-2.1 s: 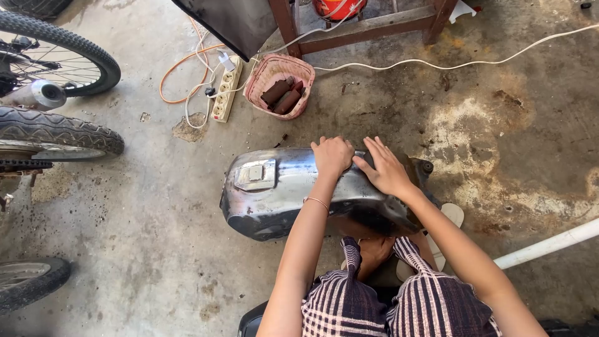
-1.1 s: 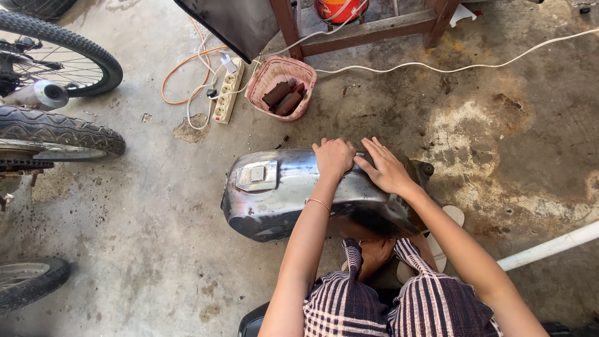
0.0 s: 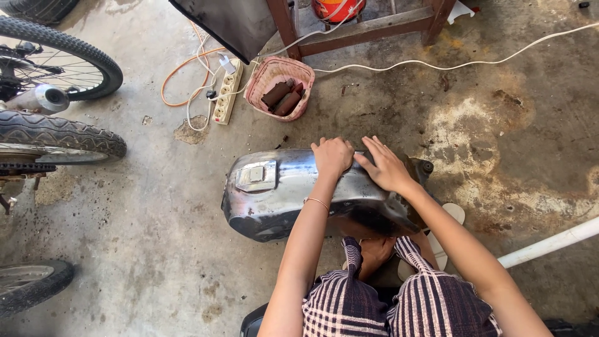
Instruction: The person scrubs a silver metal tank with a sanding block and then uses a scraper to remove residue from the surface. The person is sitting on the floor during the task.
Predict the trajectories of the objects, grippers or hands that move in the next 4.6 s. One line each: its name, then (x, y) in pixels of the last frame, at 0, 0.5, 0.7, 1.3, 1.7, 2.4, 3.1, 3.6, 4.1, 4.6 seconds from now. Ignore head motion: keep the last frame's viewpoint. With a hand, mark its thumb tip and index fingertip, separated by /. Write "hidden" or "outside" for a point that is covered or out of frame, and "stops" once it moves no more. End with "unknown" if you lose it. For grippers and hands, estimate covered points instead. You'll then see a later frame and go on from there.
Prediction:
right hand: (356, 158)/(363, 140) (371, 138)/(372, 137) (358, 161)/(366, 141) (375, 136)/(375, 137) (355, 159)/(362, 140) (378, 138)/(377, 136) (381, 137)/(380, 137) (348, 161)/(356, 140) (375, 136)/(372, 133) (362, 148)/(368, 137)

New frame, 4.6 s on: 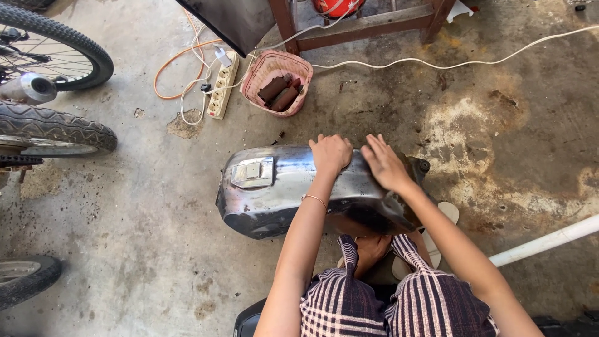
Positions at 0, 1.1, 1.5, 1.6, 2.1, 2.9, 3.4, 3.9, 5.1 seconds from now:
right hand: (360, 146)/(365, 136) (355, 155)/(365, 139) (349, 153)/(360, 137) (356, 146)/(363, 136) (373, 135)/(374, 136) (367, 134)/(365, 134) (353, 155)/(362, 137) (360, 136)/(363, 136) (361, 130)/(366, 135)

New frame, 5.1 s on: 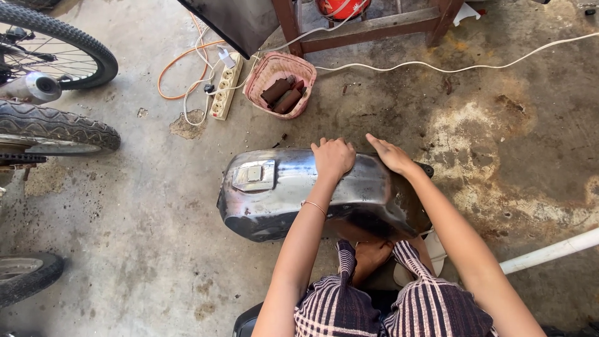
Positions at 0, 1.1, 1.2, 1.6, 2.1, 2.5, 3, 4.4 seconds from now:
right hand: (366, 134)/(371, 139) (366, 136)/(371, 141) (370, 134)/(378, 144) (364, 143)/(371, 142) (361, 141)/(367, 141) (374, 136)/(379, 143) (354, 182)/(366, 152) (354, 174)/(367, 149)

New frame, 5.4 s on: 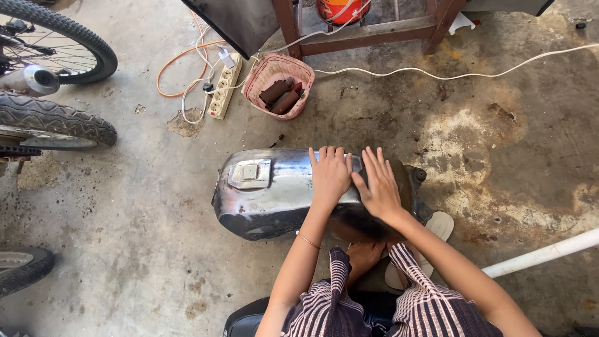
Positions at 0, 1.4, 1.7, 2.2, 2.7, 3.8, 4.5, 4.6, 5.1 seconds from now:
right hand: (353, 174)/(363, 152) (352, 143)/(360, 143) (356, 157)/(368, 148) (356, 163)/(368, 148) (358, 157)/(368, 147) (359, 168)/(371, 151) (356, 143)/(362, 141) (357, 146)/(365, 142) (359, 163)/(367, 148)

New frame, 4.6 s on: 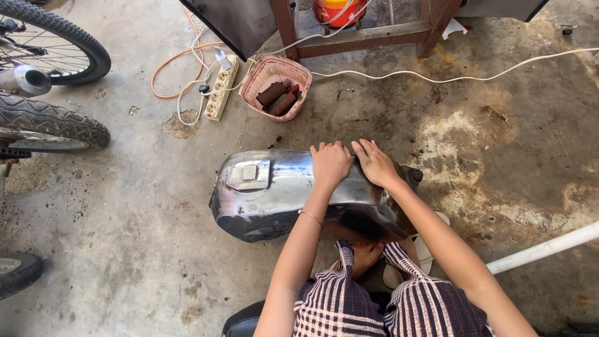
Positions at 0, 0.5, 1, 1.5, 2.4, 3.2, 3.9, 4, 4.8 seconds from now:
dark sandpaper piece: (361, 163) (361, 162) (360, 162) (360, 162) (366, 174) (360, 164) hidden hidden hidden
right hand: (352, 144)/(359, 141) (354, 161)/(362, 146) (354, 144)/(360, 140) (353, 163)/(361, 148) (359, 178)/(369, 155) (354, 164)/(363, 149) (349, 173)/(358, 151) (349, 173)/(358, 151) (353, 138)/(353, 137)

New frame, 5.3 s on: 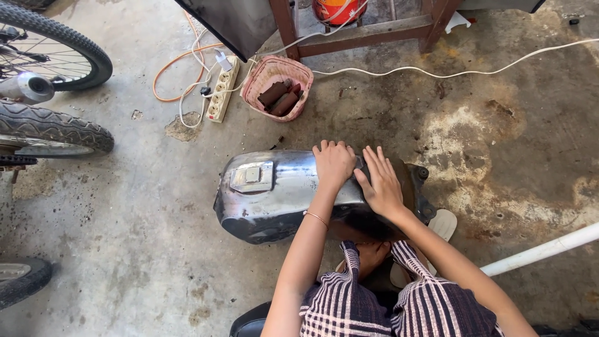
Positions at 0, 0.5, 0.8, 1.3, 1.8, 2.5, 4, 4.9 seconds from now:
right hand: (356, 170)/(363, 150) (361, 139)/(358, 135) (361, 151)/(363, 142) (358, 147)/(361, 140) (358, 148)/(363, 142) (360, 142)/(363, 138) (360, 163)/(364, 147) (365, 176)/(370, 154)

